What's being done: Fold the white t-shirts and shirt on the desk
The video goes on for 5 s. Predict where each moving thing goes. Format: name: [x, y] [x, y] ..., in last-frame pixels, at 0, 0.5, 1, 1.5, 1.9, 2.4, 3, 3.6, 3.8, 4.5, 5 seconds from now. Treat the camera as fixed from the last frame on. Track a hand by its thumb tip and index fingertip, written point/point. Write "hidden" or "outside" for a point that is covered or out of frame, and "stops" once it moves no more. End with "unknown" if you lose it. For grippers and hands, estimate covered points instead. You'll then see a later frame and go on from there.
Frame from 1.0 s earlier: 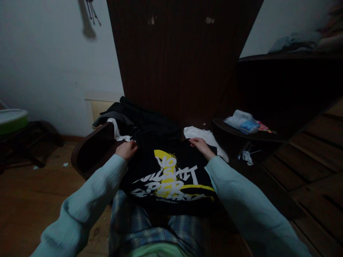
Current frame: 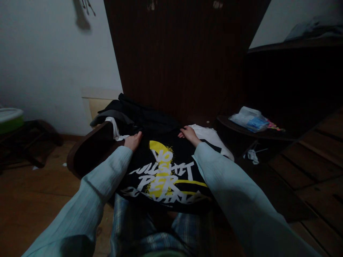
black t-shirt with yellow and white print: [163, 171] [164, 169] [167, 172] [170, 172] [168, 170] [168, 171] [162, 172] [164, 172] [165, 171] [160, 176] [156, 177]
left hand: [142, 136]/[140, 136] [170, 153]/[172, 150] [188, 165]/[187, 159] [169, 140]/[173, 139] [172, 151]/[178, 147] [173, 149]/[177, 150] [150, 143]/[148, 143] [142, 140]/[140, 142] [144, 141]/[139, 144] [139, 155]/[134, 152] [132, 164]/[126, 163]
right hand: [180, 130]/[179, 130] [196, 133]/[197, 129] [210, 146]/[214, 145] [183, 142]/[184, 140] [189, 173]/[192, 173] [194, 172]/[196, 174] [183, 145]/[187, 145] [189, 139]/[190, 137] [188, 139]/[189, 136] [148, 158]/[146, 153] [140, 146]/[141, 150]

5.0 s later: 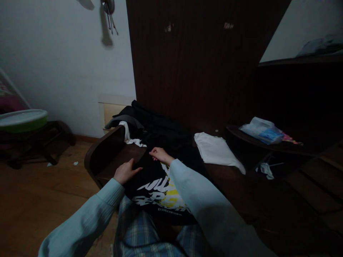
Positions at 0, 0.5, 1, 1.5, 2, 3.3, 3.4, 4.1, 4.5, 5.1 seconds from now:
black t-shirt with yellow and white print: [163, 183] [164, 184] [170, 180] [172, 180] [174, 180] [177, 185] [178, 184] [180, 186] [183, 189] [186, 190]
left hand: [141, 168]/[135, 166] [145, 182]/[147, 175] [157, 192]/[161, 185] [164, 194]/[169, 190] [166, 178]/[166, 166] [169, 161]/[168, 162] [170, 160]/[169, 160] [179, 167]/[188, 162] [183, 164]/[186, 162] [198, 162]/[202, 163]
right hand: [149, 150]/[150, 154] [150, 150]/[150, 149] [160, 146]/[162, 145] [164, 146]/[164, 147] [160, 147]/[161, 147] [195, 150]/[194, 142] [196, 153]/[194, 146] [192, 155]/[194, 152] [192, 163]/[199, 165] [210, 194]/[216, 196]

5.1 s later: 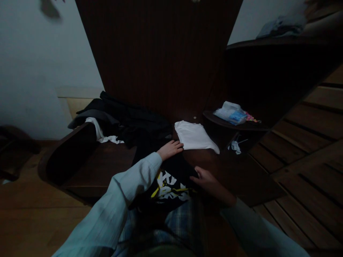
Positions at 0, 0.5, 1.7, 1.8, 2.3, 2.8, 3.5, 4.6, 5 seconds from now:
black t-shirt with yellow and white print: [168, 180] [166, 180] [161, 175] [161, 175] [161, 177] [159, 178] [158, 178] [159, 165] [163, 163]
left hand: [178, 151]/[182, 152] [168, 144]/[170, 143] [163, 142]/[164, 135] [162, 144]/[163, 133] [161, 140]/[160, 134] [152, 151]/[155, 147] [156, 168]/[157, 158] [151, 123]/[150, 119] [154, 131]/[155, 120]
right hand: [189, 179]/[194, 179] [193, 192]/[189, 185] [161, 215]/[151, 212] [163, 206]/[154, 200] [163, 146]/[168, 148] [166, 147]/[166, 141] [156, 158]/[157, 149] [167, 118]/[168, 116] [163, 124]/[165, 117]

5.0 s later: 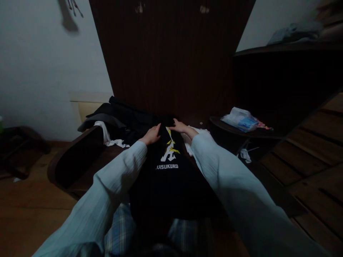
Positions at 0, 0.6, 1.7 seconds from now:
left hand: [160, 136]/[161, 124] [155, 183]/[147, 181] [169, 179]/[169, 176]
right hand: [169, 128]/[171, 121] [166, 149]/[167, 152] [163, 142]/[166, 144]

